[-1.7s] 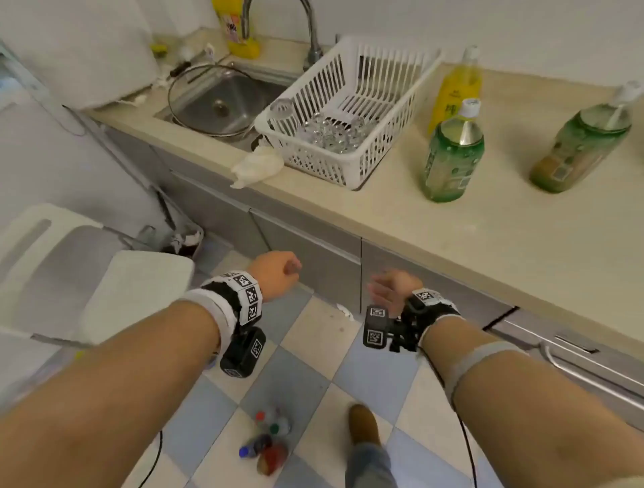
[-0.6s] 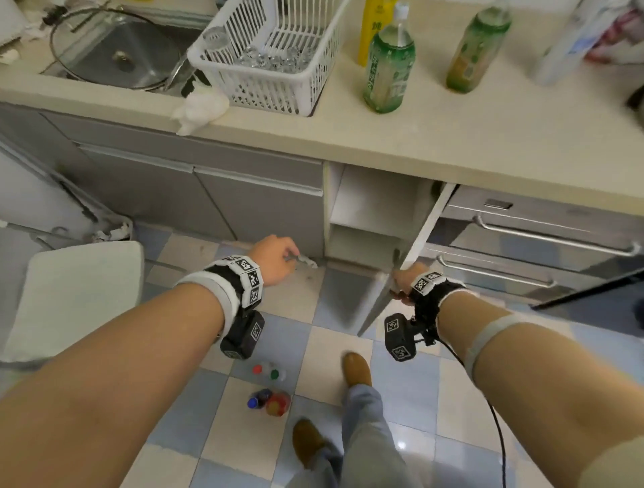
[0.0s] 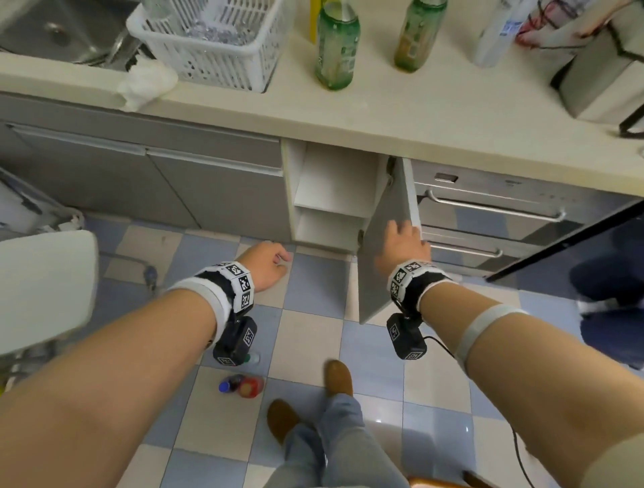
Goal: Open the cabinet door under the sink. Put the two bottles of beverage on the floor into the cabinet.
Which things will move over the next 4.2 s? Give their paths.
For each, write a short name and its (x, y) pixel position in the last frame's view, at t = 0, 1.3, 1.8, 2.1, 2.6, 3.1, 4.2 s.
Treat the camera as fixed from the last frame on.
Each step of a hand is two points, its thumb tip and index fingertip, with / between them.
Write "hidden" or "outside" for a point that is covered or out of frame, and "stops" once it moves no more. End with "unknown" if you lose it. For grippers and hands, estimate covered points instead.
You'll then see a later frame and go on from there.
gray cabinet door: (385, 236) (407, 250) stops
Pepsi bottle with blue cap: (231, 383) (229, 387) (200, 389) (176, 303) (265, 204) (318, 174) (315, 149)
red beverage bottle with gold cap: (251, 386) (247, 388) (247, 381) (227, 312) (302, 222) (336, 187) (333, 156)
left hand: (283, 267)/(287, 261) (236, 395)/(223, 377) (214, 390)/(199, 380) (192, 316)/(179, 296) (273, 222)/(269, 201) (323, 186)/(319, 166) (322, 181)/(316, 159)
right hand: (383, 257)/(391, 231) (250, 405)/(243, 380) (248, 397)/(243, 372) (219, 326)/(232, 304) (295, 228)/(313, 222) (332, 189)/(344, 186) (329, 165)/(346, 155)

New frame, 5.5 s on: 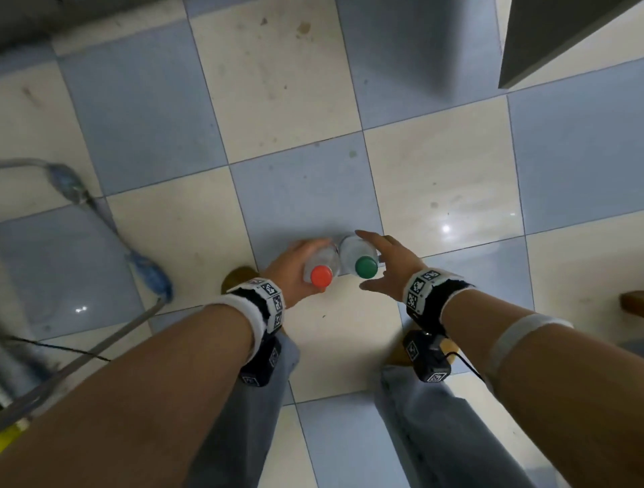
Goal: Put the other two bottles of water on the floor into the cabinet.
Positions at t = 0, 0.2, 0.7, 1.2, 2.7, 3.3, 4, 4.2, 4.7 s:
water bottle with red cap: (321, 268) (319, 251) (308, 201) (282, 167) hidden hidden hidden hidden hidden
water bottle with green cap: (359, 258) (357, 243) (349, 189) (362, 192) hidden hidden hidden hidden hidden
left hand: (327, 293)/(330, 243) (333, 276)/(325, 239) (325, 225)/(313, 195) (306, 192)/(290, 166) unknown
right hand: (361, 287)/(358, 233) (356, 265)/(362, 229) (347, 227)/(371, 189) (345, 207)/(372, 191) unknown

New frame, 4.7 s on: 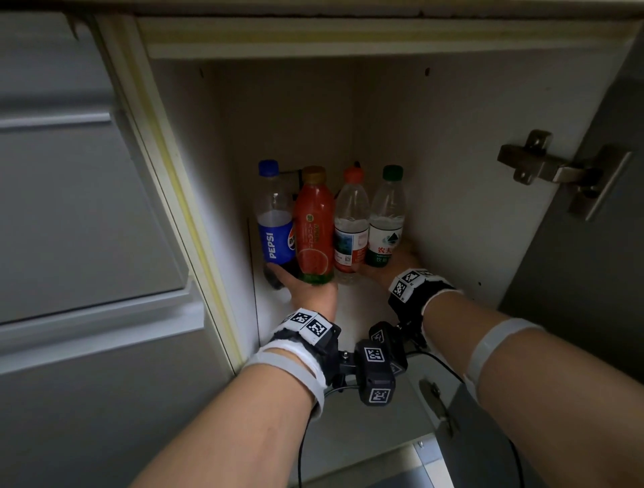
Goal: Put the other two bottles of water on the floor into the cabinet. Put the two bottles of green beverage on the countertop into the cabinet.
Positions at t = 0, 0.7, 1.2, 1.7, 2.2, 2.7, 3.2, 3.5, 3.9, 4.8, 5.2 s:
Pepsi bottle with blue cap: (276, 223) (262, 181) stops
red beverage bottle with gold cap: (314, 226) (312, 189) stops
water bottle with red cap: (351, 221) (357, 194) stops
green tea bottle with pale label: hidden outside outside outside outside outside hidden hidden (377, 232) (284, 280) (272, 276)
green tea bottle with amber base: hidden outside outside outside outside outside hidden hidden (541, 297) (347, 271) (330, 271)
left hand: (337, 287)/(271, 257) (357, 327)/(356, 295) unknown
right hand: (345, 267)/(376, 243) (413, 281)/(419, 281) unknown

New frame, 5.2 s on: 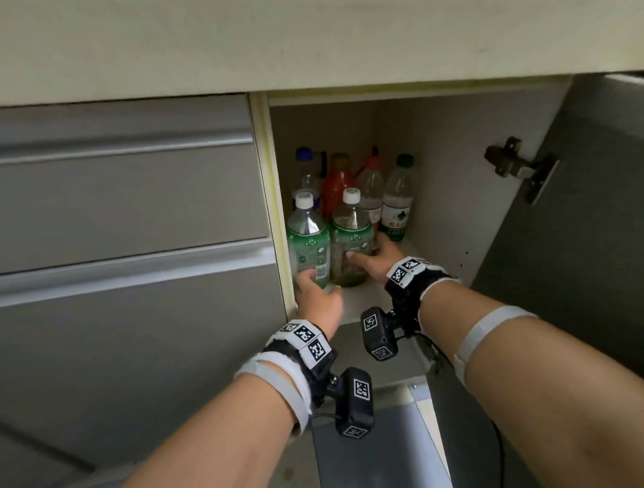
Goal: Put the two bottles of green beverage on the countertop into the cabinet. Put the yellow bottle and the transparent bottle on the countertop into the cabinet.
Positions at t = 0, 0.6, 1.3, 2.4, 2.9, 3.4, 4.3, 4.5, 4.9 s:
left hand: (336, 287)/(316, 272) (359, 306)/(356, 288) unknown
right hand: (348, 255)/(362, 236) (393, 278)/(390, 277) unknown

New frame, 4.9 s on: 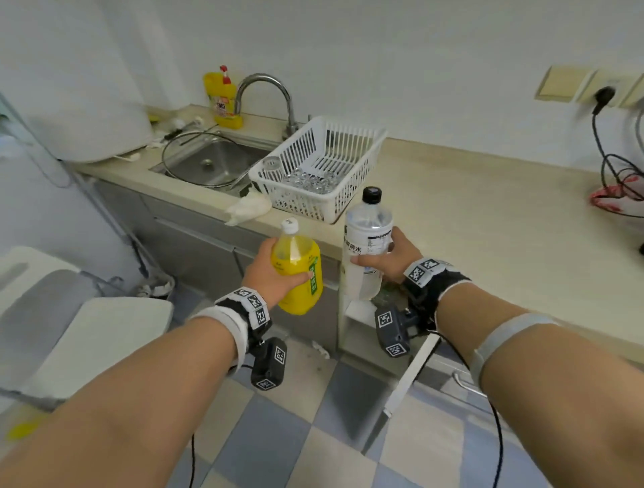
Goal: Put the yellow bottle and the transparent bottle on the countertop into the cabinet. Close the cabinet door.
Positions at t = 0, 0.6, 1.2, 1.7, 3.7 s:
gray cabinet door: (404, 387) (404, 387) (404, 387) (404, 387) (381, 300)
yellow drink bottle with white cap: (297, 270) (302, 316) (375, 304) (400, 303) (375, 280)
transparent bottle with black cap: (366, 244) (355, 320) (413, 324) (427, 311) hidden
left hand: (312, 274)/(286, 243) (311, 332)/(308, 301) (383, 323)/(376, 301) (401, 316)/(394, 296) (299, 267)/(306, 268)
right hand: (352, 256)/(378, 234) (331, 326)/(363, 317) (395, 326)/(423, 332) (412, 318)/(430, 325) (345, 292)/(346, 291)

